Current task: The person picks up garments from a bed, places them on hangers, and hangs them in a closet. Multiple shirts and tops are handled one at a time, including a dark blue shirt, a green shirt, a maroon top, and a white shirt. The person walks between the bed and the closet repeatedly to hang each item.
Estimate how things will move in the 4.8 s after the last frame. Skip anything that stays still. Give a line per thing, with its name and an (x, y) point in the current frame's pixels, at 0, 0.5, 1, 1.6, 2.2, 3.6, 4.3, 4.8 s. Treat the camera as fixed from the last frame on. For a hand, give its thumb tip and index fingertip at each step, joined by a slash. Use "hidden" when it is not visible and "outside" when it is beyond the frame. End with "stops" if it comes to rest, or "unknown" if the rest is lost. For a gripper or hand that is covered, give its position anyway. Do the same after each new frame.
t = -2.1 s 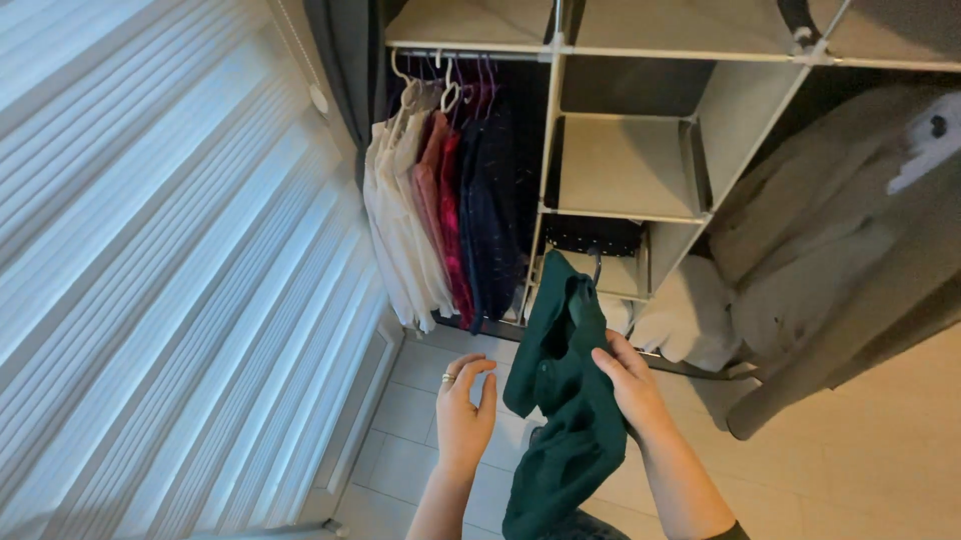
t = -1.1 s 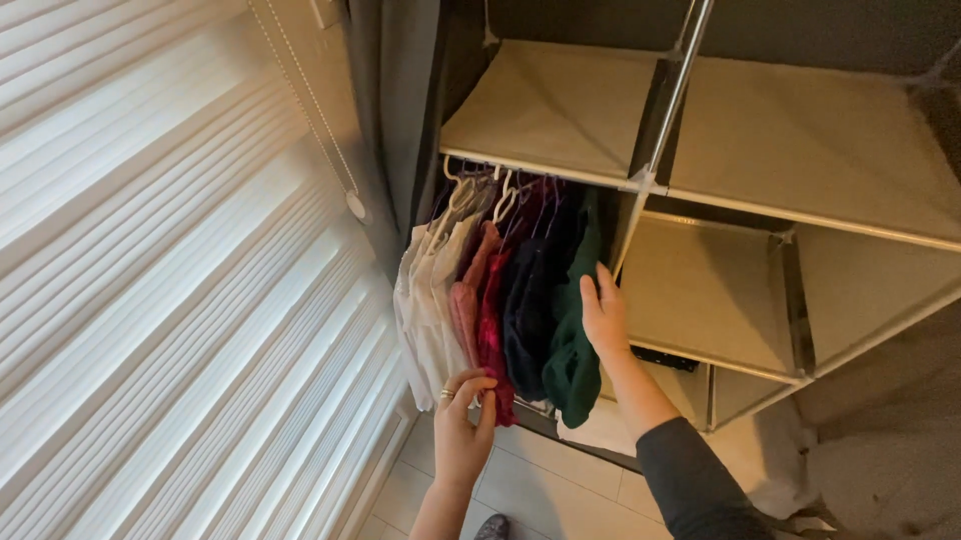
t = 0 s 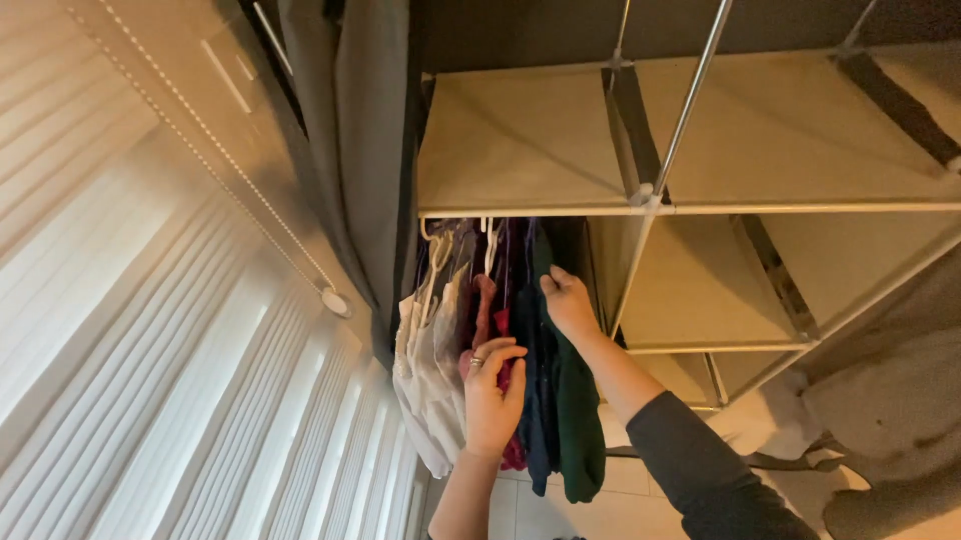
green shirt on hanger: (572, 368) (573, 341) (573, 341) (573, 341) hidden hidden hidden hidden
left hand: (518, 359)/(524, 352) (530, 349)/(534, 342) (652, 389)/(662, 383) outside outside unknown
right hand: (544, 274)/(553, 265) (566, 288)/(573, 279) (788, 465)/(788, 451) outside outside unknown

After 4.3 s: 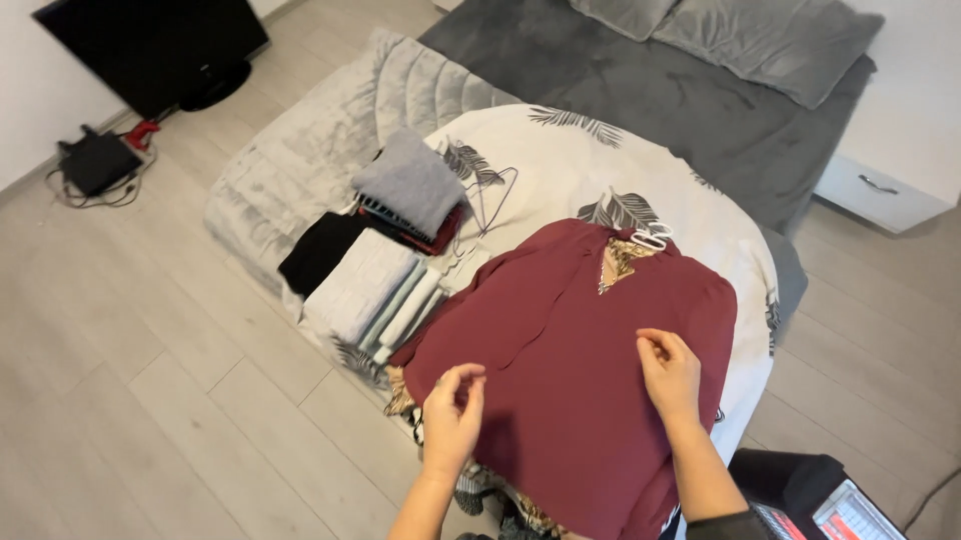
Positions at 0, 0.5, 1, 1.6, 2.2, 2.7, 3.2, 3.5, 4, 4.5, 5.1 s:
maroon top on hanger: (578, 368) (571, 370) (566, 364) (569, 377) (549, 424) (498, 455) outside outside outside outside outside
left hand: (478, 381)/(484, 373) (495, 347)/(502, 342) (484, 338)/(491, 336) (506, 309)/(492, 273) (496, 357)/(488, 345) (411, 402)/(359, 397) outside outside outside outside outside
right hand: (644, 342)/(637, 339) (686, 273)/(702, 275) (660, 281)/(672, 289) (640, 319)/(644, 298) (573, 365)/(595, 355) (482, 390)/(501, 397) outside outside outside/(344, 511) (378, 474)/(356, 476) outside/(393, 502)

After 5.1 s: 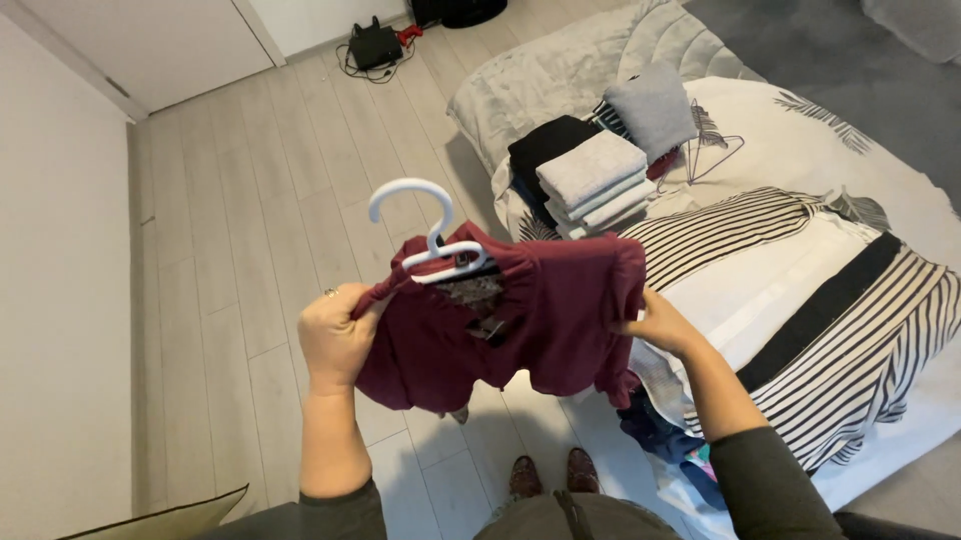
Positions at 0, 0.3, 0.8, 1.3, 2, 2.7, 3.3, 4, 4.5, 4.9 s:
maroon top on hanger: (503, 322) (490, 368) (480, 390) (467, 392) (485, 534) outside outside outside outside outside
left hand: (389, 295)/(380, 304) (432, 345)/(424, 341) (406, 368)/(390, 362) (348, 463)/(339, 454) outside outside outside outside outside outside
right hand: (603, 328)/(610, 292) (573, 322)/(564, 286) (520, 337)/(530, 339) (510, 337)/(516, 333) (482, 484)/(474, 478) outside outside outside outside outside

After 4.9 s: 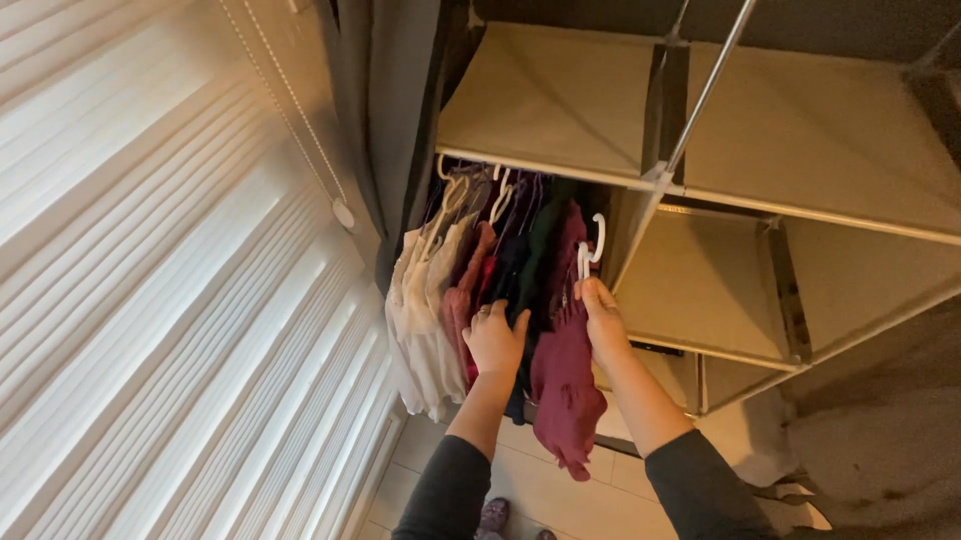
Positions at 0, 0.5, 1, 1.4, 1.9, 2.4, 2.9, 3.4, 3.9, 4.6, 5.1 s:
maroon top on hanger: (566, 353) (547, 338) (564, 319) (566, 350) (578, 333) (578, 333) (578, 333) hidden hidden hidden hidden
left hand: (528, 313)/(505, 305) (524, 320)/(517, 323) (520, 320)/(511, 324) (543, 338)/(529, 331) (552, 372)/(558, 362) (630, 422)/(642, 421) outside outside outside unknown
right hand: (590, 275)/(573, 299) (580, 235)/(569, 250) (597, 221)/(586, 238) (595, 231)/(583, 244) (623, 363)/(630, 356) outside outside outside unknown

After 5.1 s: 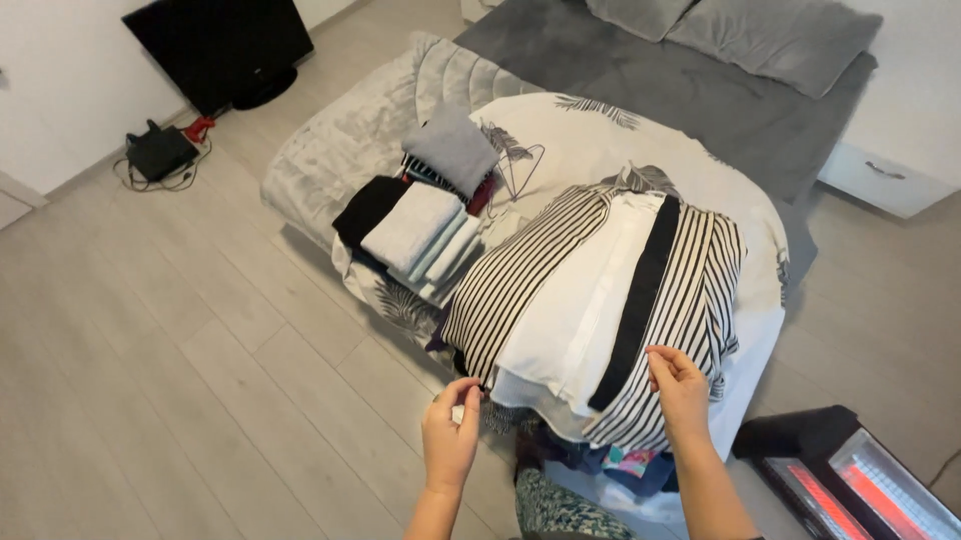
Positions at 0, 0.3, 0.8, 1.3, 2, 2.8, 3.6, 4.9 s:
black and white striped shirt: (694, 307) (694, 307) (694, 307) (691, 318) (690, 301) (684, 341) (706, 340) (712, 370)
black button shirt: (638, 300) (638, 300) (638, 300) (654, 291) (645, 280) (635, 344) (652, 311) (673, 337)
white shirt: (578, 307) (578, 307) (578, 307) (597, 300) (579, 300) (568, 341) (573, 308) (590, 267)
white plastic hanger: hidden (639, 187) (639, 187) (646, 193) (626, 176) (628, 255) (682, 207) (653, 150)
left hand: (474, 391)/(480, 384) (497, 302)/(502, 299) (529, 274)/(533, 278) (542, 297)/(539, 291) (574, 204)/(554, 176) (556, 255)/(569, 241) (571, 194)/(578, 183) (569, 162)/(562, 170)
right hand: (653, 355)/(644, 351) (648, 293)/(647, 294) (701, 238)/(729, 241) (705, 218)/(729, 229) (715, 253)/(711, 255) (654, 277)/(644, 264) (727, 227)/(712, 210) (698, 241)/(720, 244)

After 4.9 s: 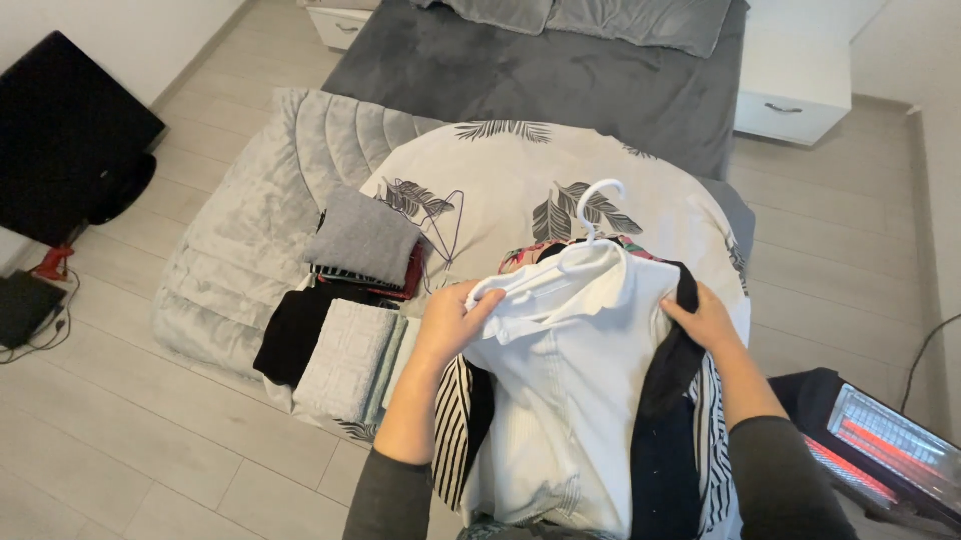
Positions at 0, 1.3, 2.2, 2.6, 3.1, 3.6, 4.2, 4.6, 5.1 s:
black and white striped shirt: (712, 435) (674, 306) (674, 306) (674, 306) (674, 306) (674, 306) (674, 306) (674, 306) hidden
black button shirt: (665, 420) (561, 389) (595, 380) stops
white shirt: (559, 382) (345, 299) (388, 485) (398, 525) outside outside outside outside outside
white plastic hanger: (589, 247) (256, 233) outside outside outside (448, 478) outside outside outside
left hand: (500, 292)/(494, 296) (251, 357)/(261, 392) outside outside outside outside outside outside outside
right hand: (656, 299)/(676, 288) (578, 324)/(591, 306) (399, 527)/(398, 521) outside (448, 513)/(450, 525) (471, 433)/(455, 455) outside outside outside

